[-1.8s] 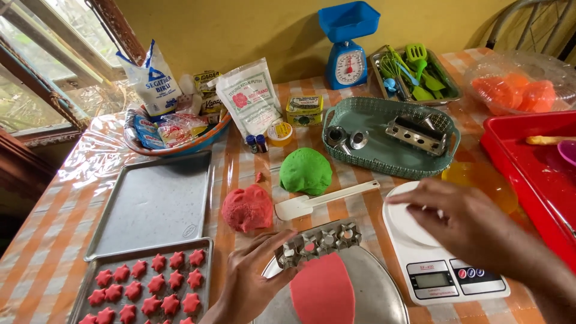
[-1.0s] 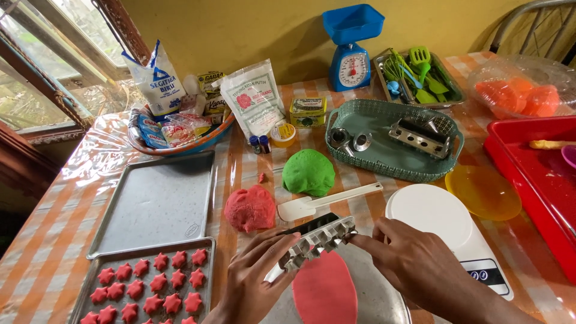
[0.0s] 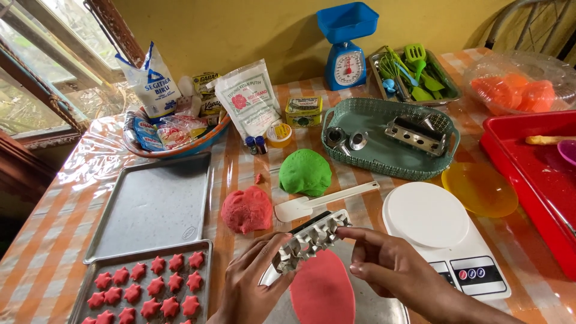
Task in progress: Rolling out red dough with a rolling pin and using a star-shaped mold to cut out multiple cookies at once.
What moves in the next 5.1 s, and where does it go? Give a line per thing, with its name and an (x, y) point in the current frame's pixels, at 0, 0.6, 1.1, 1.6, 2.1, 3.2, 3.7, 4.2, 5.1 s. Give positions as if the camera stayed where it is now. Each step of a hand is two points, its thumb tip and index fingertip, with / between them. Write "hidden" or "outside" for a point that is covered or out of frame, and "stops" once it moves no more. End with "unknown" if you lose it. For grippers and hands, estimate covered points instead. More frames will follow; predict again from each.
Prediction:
left hand: (296, 266)/(288, 237) (300, 270)/(295, 241) (298, 266)/(292, 240) (297, 265)/(288, 234) (303, 265)/(290, 231) (305, 268)/(296, 244) (306, 270)/(301, 244) (307, 271)/(300, 243) (305, 267)/(299, 243)
right hand: (353, 268)/(336, 230) (355, 274)/(332, 247) (354, 276)/(330, 242) (491, 202)/(475, 189) (400, 233)/(377, 217) (331, 310)/(307, 257) (373, 268)/(329, 251) (356, 281)/(323, 254) (341, 296)/(313, 258)

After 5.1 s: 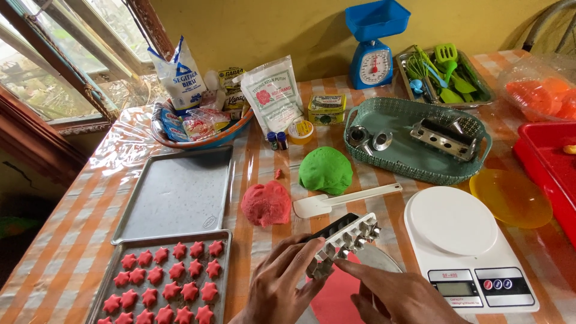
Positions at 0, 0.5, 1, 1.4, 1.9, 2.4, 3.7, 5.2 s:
metal multi-star cookie mold with black handle: (342, 243) (345, 243) (344, 240) (341, 250) (349, 238) (345, 239) (342, 251) (329, 265)
left hand: (325, 265)/(320, 241) (328, 264)/(326, 246) (321, 261)/(322, 243) (324, 271)/(325, 242) (326, 264)/(325, 246) (320, 263)/(320, 246) (330, 274)/(320, 236) (318, 287)/(319, 242)
right hand: (359, 298)/(333, 257) (343, 318)/(322, 271) outside/(321, 272) (381, 266)/(332, 257) unknown

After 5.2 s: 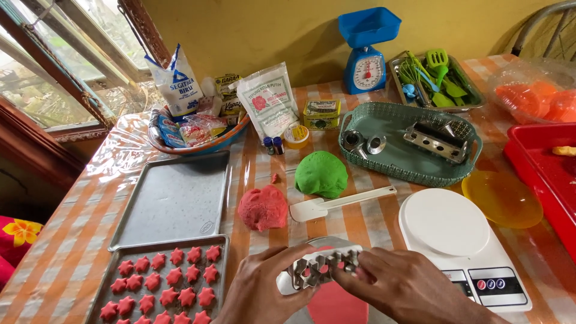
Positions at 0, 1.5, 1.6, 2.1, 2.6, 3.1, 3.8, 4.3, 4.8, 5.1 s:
metal multi-star cookie mold with black handle: (324, 266) (347, 283) (344, 281) (335, 289) (334, 290) stops
left hand: (313, 289)/(314, 244) (308, 265)/(322, 251) (299, 262)/(321, 245) (303, 267)/(319, 263) (300, 264)/(319, 258) (305, 273)/(305, 238) outside/(293, 262) (309, 314)/(293, 263) outside/(293, 263) outside/(295, 262)
right hand: (366, 278)/(335, 269) (356, 281)/(341, 270) (342, 275)/(339, 273) (327, 286)/(330, 284) (326, 289)/(326, 268) (317, 287)/(328, 224) (318, 277)/(325, 244) (332, 274)/(324, 241) (325, 273)/(321, 240) (331, 275)/(325, 242)

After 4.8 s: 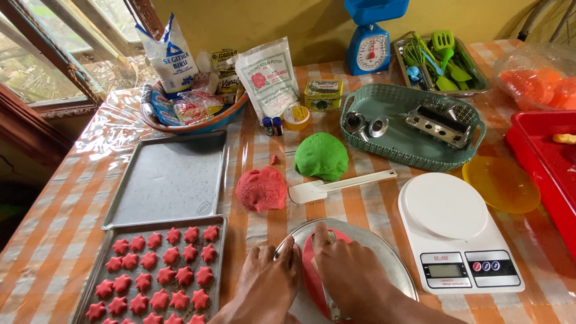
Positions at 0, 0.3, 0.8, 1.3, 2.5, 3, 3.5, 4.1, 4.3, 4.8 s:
metal multi-star cookie mold with black handle: (329, 274) (330, 274) (330, 275) (331, 275) (335, 276) (341, 275) (342, 275) (344, 274) stops
flat sheet of red dough: (317, 274) (317, 274) (317, 274) (317, 274) (317, 274) (317, 274) (357, 276) (360, 271) (361, 271) (363, 265)
left hand: (312, 315)/(293, 245) outside/(295, 244) (304, 310)/(292, 245) (298, 277)/(294, 246) (288, 269)/(291, 251) (340, 292)/(341, 257) (334, 281)/(344, 256) (337, 279)/(344, 257) (338, 282)/(344, 257) (334, 277)/(341, 255)
right hand: (325, 255)/(322, 222) (332, 257)/(326, 225) (326, 253)/(323, 228) (330, 256)/(326, 226) (317, 245)/(322, 207) (344, 251)/(338, 227) (345, 252)/(341, 222) (358, 236)/(346, 231) (355, 261)/(344, 241) (383, 246)/(373, 250)

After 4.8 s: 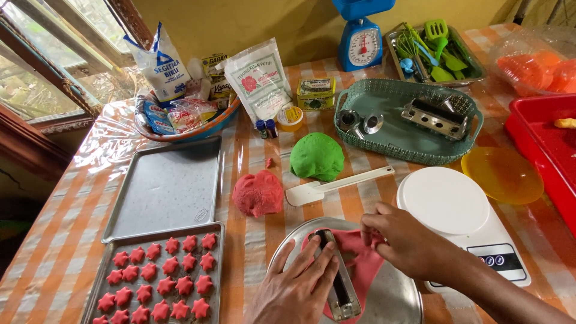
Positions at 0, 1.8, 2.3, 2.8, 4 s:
flat sheet of red dough: (358, 266) (360, 264) (322, 281) (321, 284) (319, 285)
left hand: (329, 281)/(336, 257) (334, 288)/(337, 287) unknown
right hand: (380, 245)/(370, 250) (369, 295)/(371, 296) (318, 272)/(322, 225) (321, 272)/(323, 228) (321, 268)/(324, 234)

